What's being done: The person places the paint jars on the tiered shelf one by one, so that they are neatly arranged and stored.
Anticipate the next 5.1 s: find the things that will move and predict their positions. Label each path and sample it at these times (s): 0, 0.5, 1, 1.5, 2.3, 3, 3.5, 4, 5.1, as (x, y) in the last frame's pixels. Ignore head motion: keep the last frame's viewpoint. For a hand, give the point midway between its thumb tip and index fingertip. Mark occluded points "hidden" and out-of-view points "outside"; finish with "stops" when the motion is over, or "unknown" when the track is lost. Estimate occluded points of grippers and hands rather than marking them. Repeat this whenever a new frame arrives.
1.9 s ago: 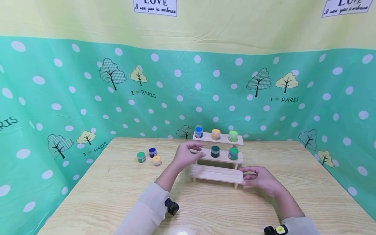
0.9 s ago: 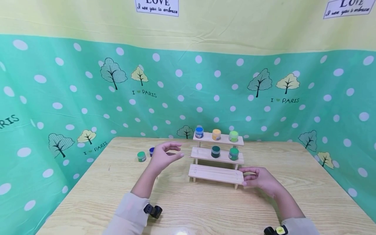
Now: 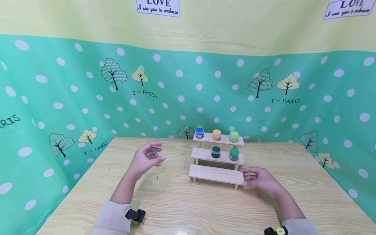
green paint jar: (142, 157) (142, 157) (142, 157) (142, 157) (142, 157) (141, 157) (139, 158) (142, 156) (159, 154)
left hand: (160, 152) (149, 152) (143, 153) (138, 154) (140, 155) (140, 158) (138, 158) (140, 156) (157, 155)

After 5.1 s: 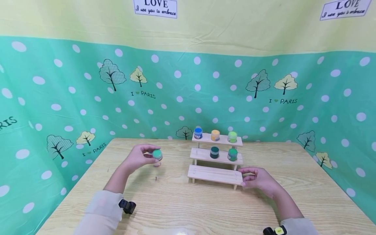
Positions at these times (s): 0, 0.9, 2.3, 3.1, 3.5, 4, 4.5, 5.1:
green paint jar: (157, 155) (170, 154) (191, 150) (197, 151) stops
left hand: (156, 156) (170, 155) (191, 151) (197, 151) (197, 151) (194, 150) (185, 149) (175, 150)

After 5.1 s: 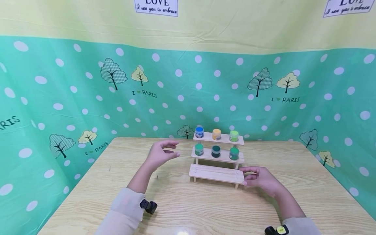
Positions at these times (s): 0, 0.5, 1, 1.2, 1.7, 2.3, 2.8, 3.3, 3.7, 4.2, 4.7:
left hand: (176, 149) (168, 151) (158, 153) (155, 153) (149, 152) (150, 151) (152, 151) (150, 152) (149, 150) (151, 148) (157, 149)

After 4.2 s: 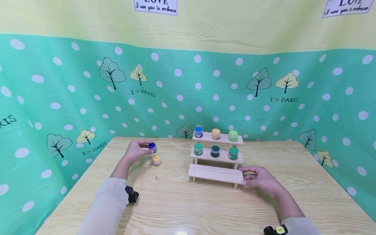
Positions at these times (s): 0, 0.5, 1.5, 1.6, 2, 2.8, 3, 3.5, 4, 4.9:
dark blue paint jar: (153, 148) (158, 149) (170, 157) (171, 158) (178, 161) (193, 166) (198, 166) (209, 170) (219, 171) (223, 172)
left hand: (150, 148) (156, 149) (168, 158) (170, 159) (177, 162) (193, 167) (198, 168) (210, 172) (220, 173) (223, 173)

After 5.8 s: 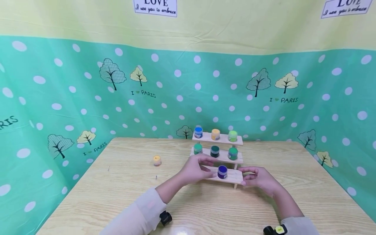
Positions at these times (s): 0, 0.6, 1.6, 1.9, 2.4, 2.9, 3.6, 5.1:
left hand: (215, 169) (205, 168) (178, 159) (168, 157) (160, 156) (156, 157) (156, 159) (156, 160)

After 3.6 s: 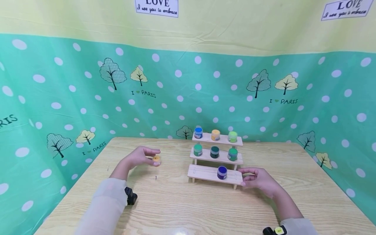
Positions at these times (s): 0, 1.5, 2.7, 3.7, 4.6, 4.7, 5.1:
orange paint jar: (156, 160) (156, 160) (171, 161) (189, 166) (201, 170) (202, 171) (204, 171)
left hand: (156, 159) (156, 161) (171, 162) (189, 167) (202, 172) stops

